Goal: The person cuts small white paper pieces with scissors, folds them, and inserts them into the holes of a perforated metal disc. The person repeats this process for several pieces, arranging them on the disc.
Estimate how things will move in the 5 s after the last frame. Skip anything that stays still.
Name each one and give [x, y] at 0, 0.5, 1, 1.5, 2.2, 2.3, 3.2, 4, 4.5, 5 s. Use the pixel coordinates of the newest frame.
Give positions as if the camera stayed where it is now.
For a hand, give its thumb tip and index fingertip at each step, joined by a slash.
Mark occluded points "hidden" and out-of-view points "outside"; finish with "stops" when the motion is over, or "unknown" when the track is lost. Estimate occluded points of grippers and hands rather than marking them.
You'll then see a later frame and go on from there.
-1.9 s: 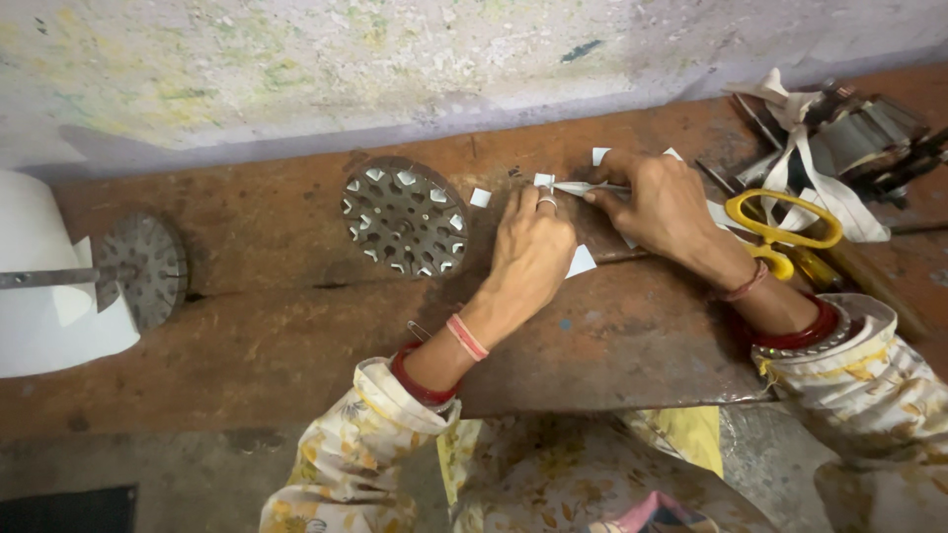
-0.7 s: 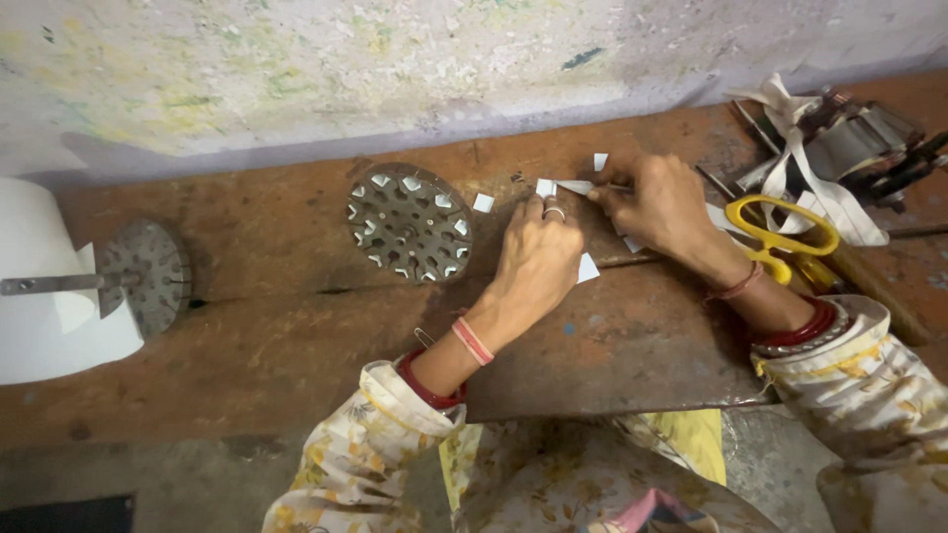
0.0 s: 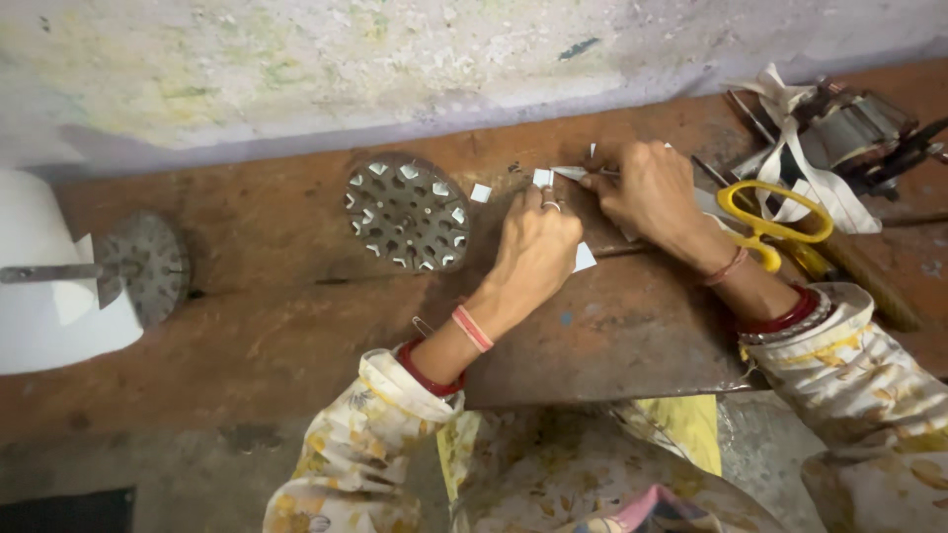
yellow-handled scissors: [707, 207] [706, 207] [705, 209] [704, 211] [700, 212] [700, 211] [698, 214] [706, 215] [701, 216] [683, 219]
small white paper piece: [542, 178] [540, 187] [541, 191] [537, 192] [537, 190] [536, 191] stops
left hand: [559, 234]/[554, 225] [520, 213]/[546, 163] [528, 203]/[536, 190] [545, 200]/[529, 187] [552, 205]/[525, 185] [547, 210]/[527, 187] [538, 235]/[537, 243] [545, 245]/[545, 251] [544, 246]/[545, 242] [556, 257]/[558, 260]
right hand: [587, 179]/[594, 165] [592, 168]/[599, 153] [588, 175]/[601, 162] [588, 181]/[599, 167] [582, 192]/[585, 169] [581, 200]/[583, 176] [579, 202]/[581, 184] [589, 195]/[598, 180] [583, 193]/[597, 181] [566, 204]/[580, 191]

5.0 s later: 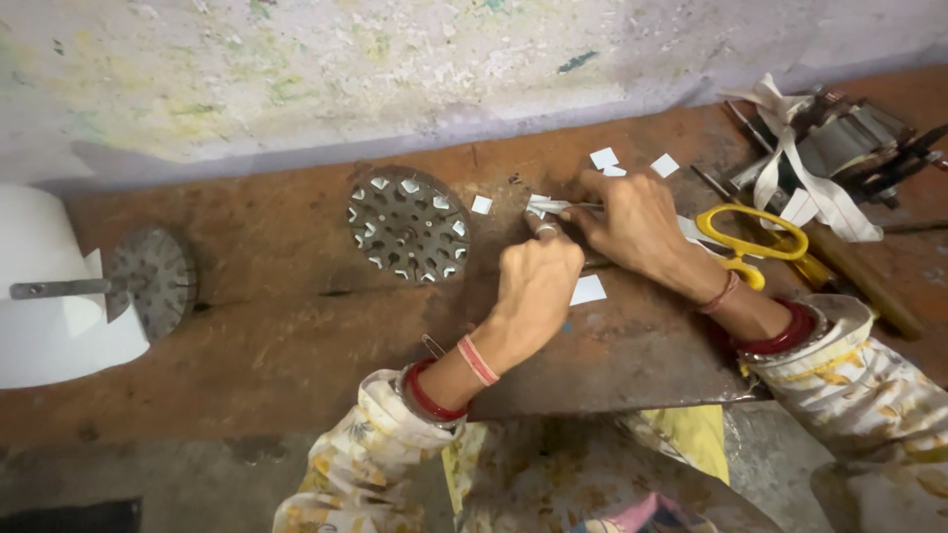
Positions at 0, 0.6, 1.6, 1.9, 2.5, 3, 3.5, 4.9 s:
yellow-handled scissors: [684, 227] [682, 223] [694, 213] [706, 210] [696, 220] stops
small white paper piece: [539, 206] [544, 206] [541, 198] [549, 194] [555, 196] [561, 197] [568, 195] [574, 188]
left hand: [559, 265]/[561, 268] [552, 261]/[558, 247] [552, 243]/[557, 230] [543, 219]/[543, 193] [522, 220]/[535, 165] [556, 203]/[546, 163] [563, 193]/[560, 184] [566, 197]/[565, 181]
right hand: [568, 212]/[582, 198] [566, 213]/[570, 191] [580, 187]/[588, 173] [594, 173]/[610, 163] [576, 196]/[581, 184] [566, 215]/[558, 171] [566, 217]/[570, 174] [585, 192]/[587, 166]

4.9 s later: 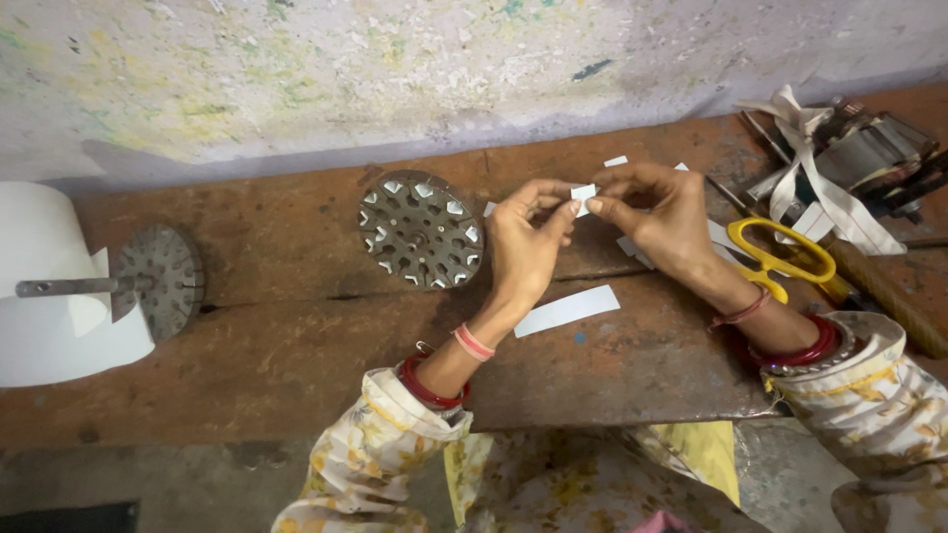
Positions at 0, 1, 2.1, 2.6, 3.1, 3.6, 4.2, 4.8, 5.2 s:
perforated metal disc with paper inserts: [421, 231] [421, 231] [421, 231] [421, 231] [421, 231] [421, 231] [421, 231] [431, 225] [456, 220]
small white paper piece: [584, 197] [594, 195] [594, 196] [592, 193] [589, 198] [589, 198] [594, 177] [592, 174] [602, 161]
left hand: [575, 205]/[575, 190] [582, 212]/[583, 180] [584, 205]/[591, 193] [587, 209]/[589, 194] [585, 208]/[578, 182] [585, 209]/[581, 181] [430, 137]/[412, 111] [430, 196]/[432, 175] [455, 195]/[451, 172]
right hand: [595, 201]/[597, 175] [608, 194]/[606, 187] [618, 203]/[602, 191] [603, 207]/[599, 187] [604, 203]/[600, 190] [603, 201]/[599, 190] [606, 180]/[604, 175] [606, 179]/[602, 170] [616, 166]/[612, 159]

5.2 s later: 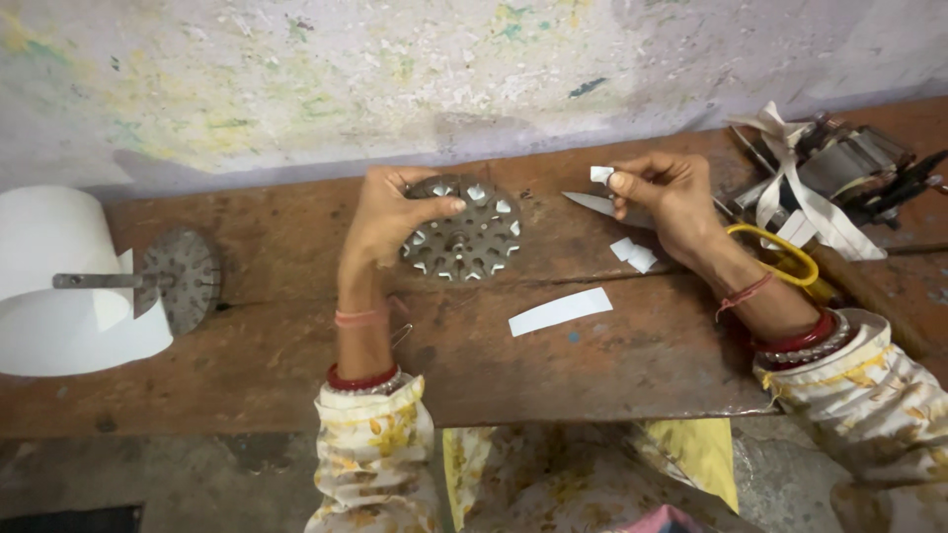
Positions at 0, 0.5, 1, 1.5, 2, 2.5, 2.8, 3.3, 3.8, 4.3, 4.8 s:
perforated metal disc with paper inserts: [459, 228] [517, 200] [513, 206] [525, 197] [530, 205] [530, 205] [528, 206] [528, 205] [527, 205] [506, 225] [496, 228]
small white paper piece: [601, 175] [614, 161] [604, 171] [597, 177] [545, 188] [529, 176] [523, 175] [520, 175] [525, 174] [565, 174] [572, 166]
left hand: [460, 206]/[456, 185] [503, 180]/[494, 172] [496, 168]/[501, 161] [513, 177]/[506, 164] [501, 157]/[517, 167] [506, 157]/[522, 172] [504, 160]/[520, 165] [502, 161]/[520, 167] [500, 161]/[516, 168] [490, 164]/[480, 145] [531, 163]/[508, 122]
right hand: [615, 180]/[611, 173] [625, 167]/[624, 165] [614, 178]/[615, 171] [607, 185]/[607, 177] [556, 193]/[555, 180] [538, 174]/[538, 171] [533, 171]/[537, 168] [528, 170]/[536, 168] [526, 179]/[533, 168] [563, 194]/[577, 155] [570, 182]/[591, 149]

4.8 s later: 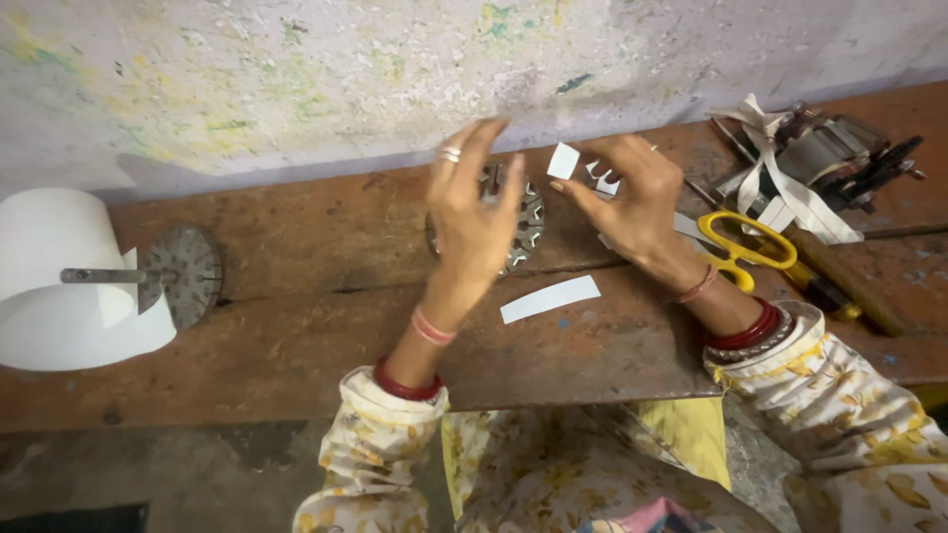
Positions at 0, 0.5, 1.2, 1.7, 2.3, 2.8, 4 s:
yellow-handled scissors: [680, 224] [680, 224] [684, 221] [687, 225] [671, 219] [667, 218] [626, 148]
perforated metal disc with paper inserts: [486, 221] [486, 221] [486, 221] [486, 221] [462, 236] [376, 224] [376, 224]
small white paper piece: [563, 161] [580, 148] [594, 172] [614, 186] [596, 177] [528, 157] [489, 151]
left hand: [522, 158]/[498, 119] [580, 152]/[599, 158] [596, 176]/[606, 172] [608, 189]/[613, 185] [599, 177]/[595, 185] [529, 156]/[529, 165] [483, 148]/[489, 146]
right hand: [561, 177]/[581, 144] [586, 166]/[597, 137] [693, 234]/[698, 211] [734, 244]/[729, 218] [724, 263]/[728, 224] [714, 275]/[707, 221] [660, 217]/[658, 168]

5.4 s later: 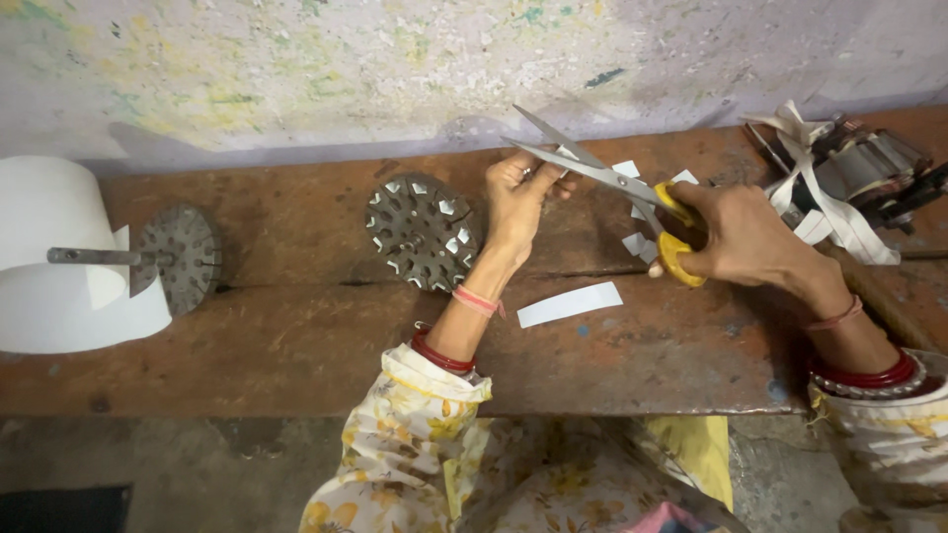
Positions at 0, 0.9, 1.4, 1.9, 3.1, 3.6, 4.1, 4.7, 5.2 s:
yellow-handled scissors: [635, 188] [639, 193] [646, 194] [647, 192] [644, 171] [634, 186] [624, 184] stops
small white paper piece: [564, 157] [569, 163] [572, 165] [571, 164] [562, 175] [588, 191] [604, 202] [589, 183] [575, 193]
left hand: [562, 161]/[569, 155] [565, 166]/[573, 161] [566, 167]/[576, 165] [565, 170]/[575, 165] [558, 176]/[566, 170] [582, 194]/[583, 182] [598, 200]/[598, 189] [583, 183]/[581, 171] [569, 195]/[570, 184]
right hand: [669, 253]/[672, 196] [669, 262]/[676, 203] [685, 262]/[690, 206] [681, 255]/[689, 211] [679, 231]/[691, 170] [674, 241]/[678, 177] [635, 210]/[641, 182] [599, 177]/[600, 171] [586, 220]/[587, 178]

